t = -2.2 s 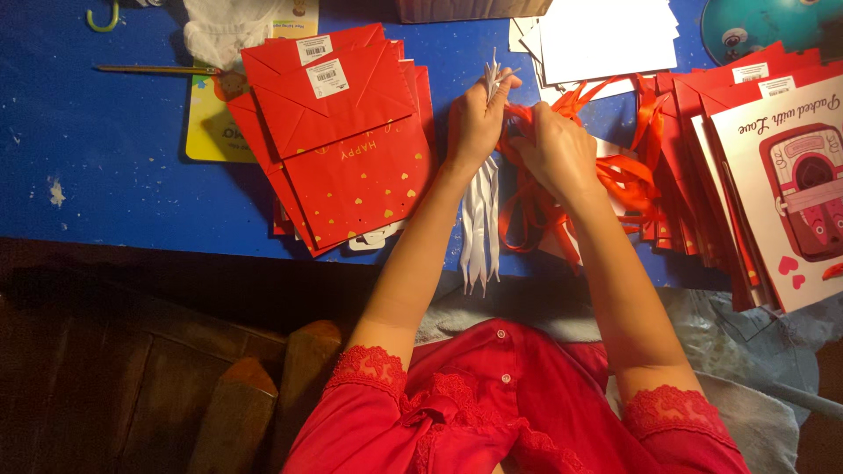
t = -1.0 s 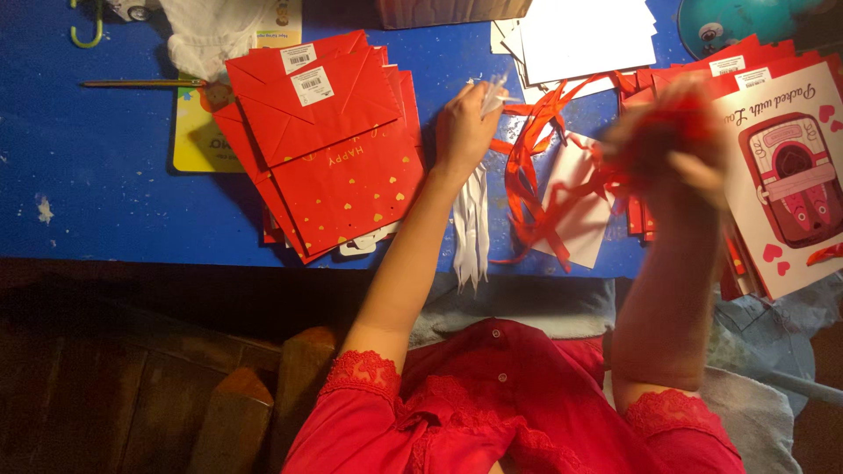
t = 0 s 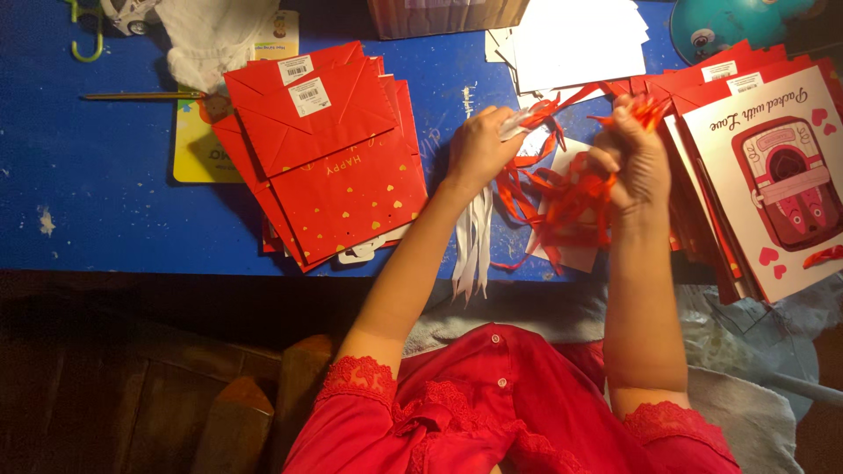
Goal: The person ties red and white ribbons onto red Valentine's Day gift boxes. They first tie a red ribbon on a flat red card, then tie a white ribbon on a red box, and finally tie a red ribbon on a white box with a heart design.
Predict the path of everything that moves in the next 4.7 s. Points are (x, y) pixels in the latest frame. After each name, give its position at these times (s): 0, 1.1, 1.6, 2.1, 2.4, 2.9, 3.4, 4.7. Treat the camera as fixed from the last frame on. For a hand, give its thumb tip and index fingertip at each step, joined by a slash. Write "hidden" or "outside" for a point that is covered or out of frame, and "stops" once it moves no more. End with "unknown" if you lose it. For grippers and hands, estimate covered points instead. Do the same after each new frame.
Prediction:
bunch of red ribbons: (586, 184) (533, 191) (536, 182) (534, 186) (542, 187) (535, 191) (533, 198) (536, 186)
left hand: (527, 131)/(513, 127) (513, 109)/(507, 101) (533, 131)/(540, 126) (532, 152)/(533, 152) (534, 127)/(531, 110) (524, 116)/(523, 109) (517, 114)/(524, 110) (541, 140)/(529, 165)
right hand: (624, 103)/(624, 94) (556, 120)/(540, 117) (576, 106)/(556, 112) (594, 107)/(565, 101) (556, 125)/(547, 124) (536, 130)/(524, 131) (524, 144)/(515, 149) (573, 120)/(541, 118)

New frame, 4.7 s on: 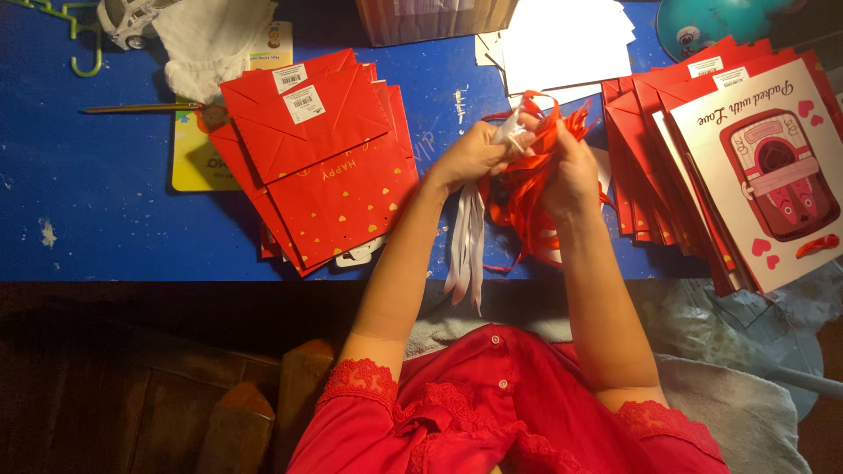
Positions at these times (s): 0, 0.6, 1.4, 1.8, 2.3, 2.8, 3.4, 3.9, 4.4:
bunch of red ribbons: (527, 184) (556, 178) (540, 196) (532, 197) (544, 211) (683, 196) (634, 199) (624, 198) (682, 200)
left hand: (529, 138)/(519, 164) (524, 195)/(509, 203) (529, 146)/(536, 138) (514, 135)/(522, 123) (531, 147)/(538, 136) (520, 135)/(513, 132) (520, 130)/(505, 134) (531, 136)/(534, 105) (524, 128)/(525, 108)
right hand: (560, 118)/(529, 117) (606, 104)/(578, 101) (562, 127)/(553, 128) (541, 138)/(536, 142) (541, 144)/(532, 147) (819, 112)/(785, 146) (552, 139)/(573, 130) (551, 144)/(543, 128) (797, 170)/(792, 189)

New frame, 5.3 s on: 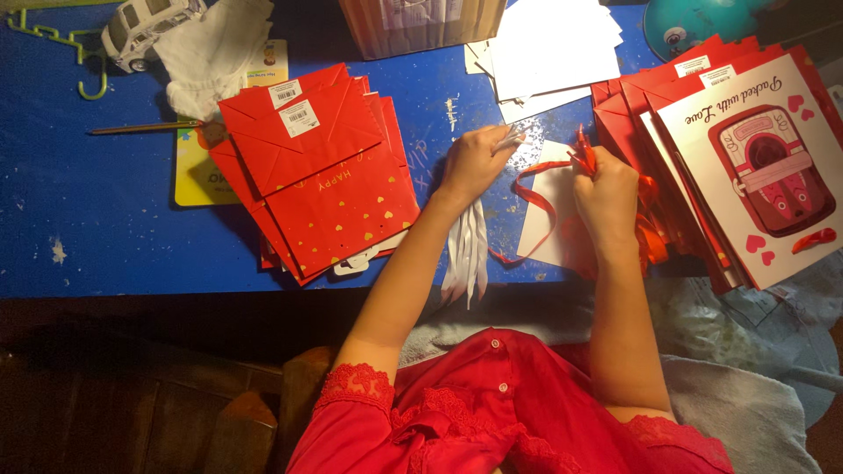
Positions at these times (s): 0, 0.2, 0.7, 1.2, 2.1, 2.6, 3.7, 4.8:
bunch of red ribbons: (643, 217) (643, 216) (641, 216) (640, 219) (635, 215) (623, 214) (625, 218) (618, 213)
single red ribbon: (540, 204) (540, 204) (540, 204) (540, 204) (549, 212) (533, 194) (529, 194) (523, 181)
left hand: (519, 140)/(512, 138) (521, 142)/(512, 141) (521, 144)/(512, 142) (520, 147)/(513, 146) (521, 148)/(508, 148) (521, 147)/(511, 145) (515, 144)/(516, 137) (529, 143)/(538, 143)
right hand: (583, 163)/(583, 163) (585, 172)/(585, 162) (570, 160)/(585, 160) (580, 149)/(590, 163) (553, 162)/(571, 159) (565, 127)/(561, 123) (538, 157)/(568, 157) (553, 133)/(540, 136)

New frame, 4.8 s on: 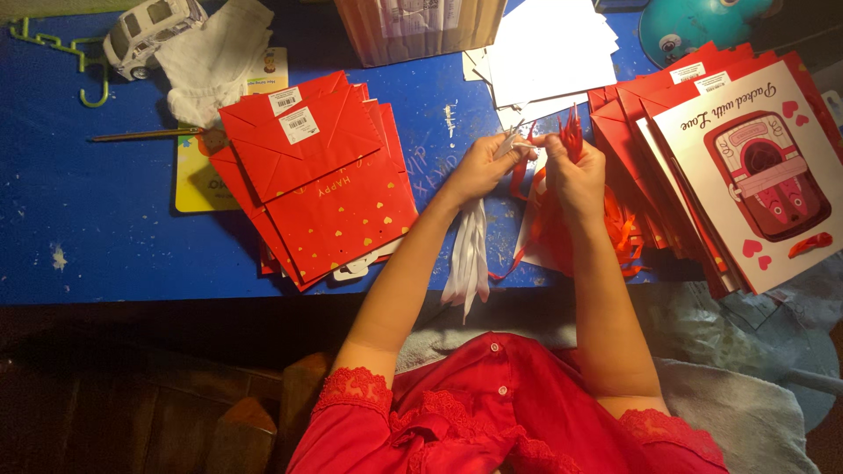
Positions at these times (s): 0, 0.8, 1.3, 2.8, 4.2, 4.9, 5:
bunch of white ribbons: (469, 234) (472, 228) (478, 231) (475, 229) (579, 188) (633, 206) (633, 206)
bunch of red ribbons: (614, 217) (625, 196) (688, 252) (602, 161) (603, 169) stops
left hand: (525, 148)/(534, 149) (513, 131)/(527, 152) (497, 125)/(515, 148) (494, 124)/(512, 145) (565, 166)/(567, 123) (707, 212)/(725, 194) (771, 254)/(789, 231)
right hand: (549, 138)/(536, 142) (693, 146)/(675, 165) (720, 164)/(754, 124) (536, 152)/(547, 111) (554, 241)/(566, 214) (814, 302)/(816, 286) (832, 306)/outside

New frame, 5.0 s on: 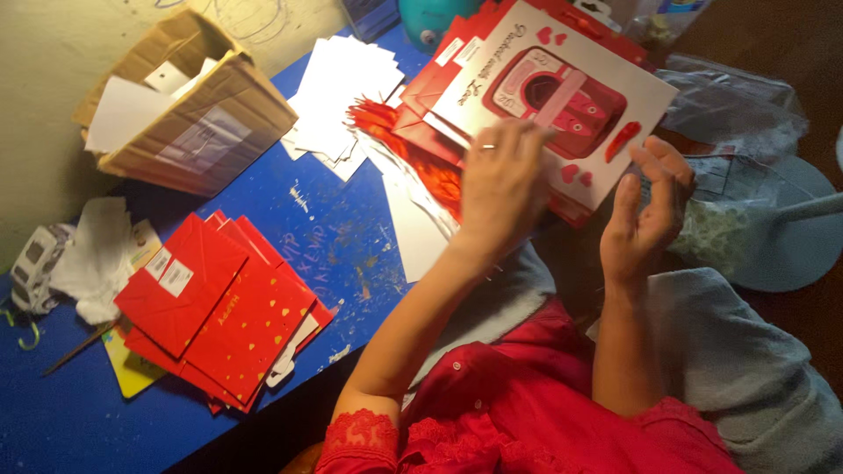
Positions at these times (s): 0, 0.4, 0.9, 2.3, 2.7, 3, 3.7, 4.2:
white Packed with Love gift bag: (556, 105) (557, 103) (531, 102) (337, 219) (337, 218) (339, 219) (335, 219) (327, 219)
red ribbon bag handle: (622, 140) (622, 140) (590, 127) (375, 210) (374, 207) (372, 206) (368, 196) (358, 207)
left hand: (549, 162)/(546, 136) (633, 154)/(615, 139) (571, 149)/(571, 146) (355, 195)/(357, 200) (351, 193)/(356, 199) (351, 197)/(359, 204) (347, 194)/(346, 181) (338, 188)/(338, 184)
right hand: (629, 175)/(631, 151) (631, 176)/(652, 143) (579, 173)/(580, 137) (370, 172)/(368, 156) (369, 178)/(370, 158) (371, 178)/(372, 160) (368, 175)/(358, 173) (342, 203)/(337, 192)

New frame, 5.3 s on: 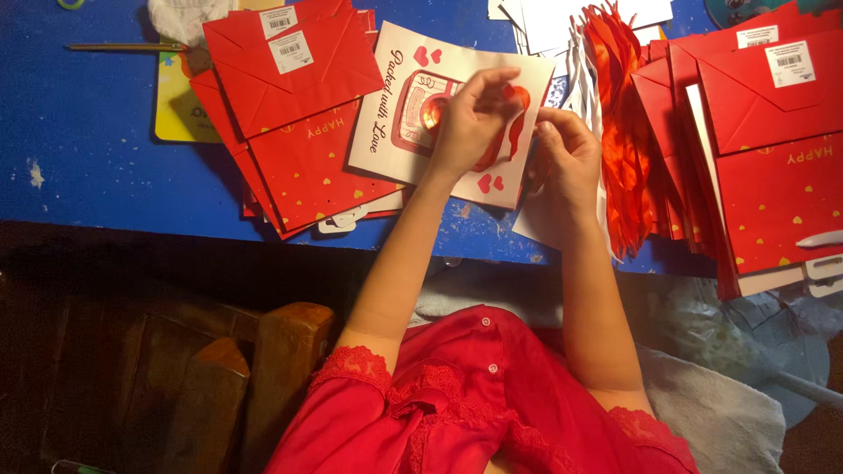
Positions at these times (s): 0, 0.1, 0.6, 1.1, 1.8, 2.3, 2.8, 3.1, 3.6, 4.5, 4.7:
white Packed with Love gift bag: (450, 116) (449, 114) (454, 119) (455, 120) (457, 119) (458, 119) (458, 115) (461, 113) (470, 113) (452, 90) (450, 83)
red ribbon bag handle: (516, 121) (520, 128) (499, 134) (522, 128) (513, 116) (496, 117) (502, 97) (493, 97) (470, 81) (448, 44) (448, 44)
left hand: (511, 109)/(515, 77) (523, 114)/(524, 91) (518, 106)/(523, 100) (533, 122)/(526, 105) (525, 117)/(518, 103) (517, 105)/(511, 100) (507, 104)/(499, 104) (507, 97)/(504, 112) (485, 84)/(485, 71) (510, 129)/(512, 98) (513, 132)/(517, 92)
right hand: (540, 125)/(537, 117) (537, 125)/(534, 115) (536, 123)/(531, 109) (537, 122)/(529, 116) (538, 125)/(529, 116) (539, 126)/(528, 112) (542, 123)/(532, 109) (542, 113)/(538, 113) (550, 111)/(545, 113) (532, 128)/(530, 98) (519, 143)/(525, 104)

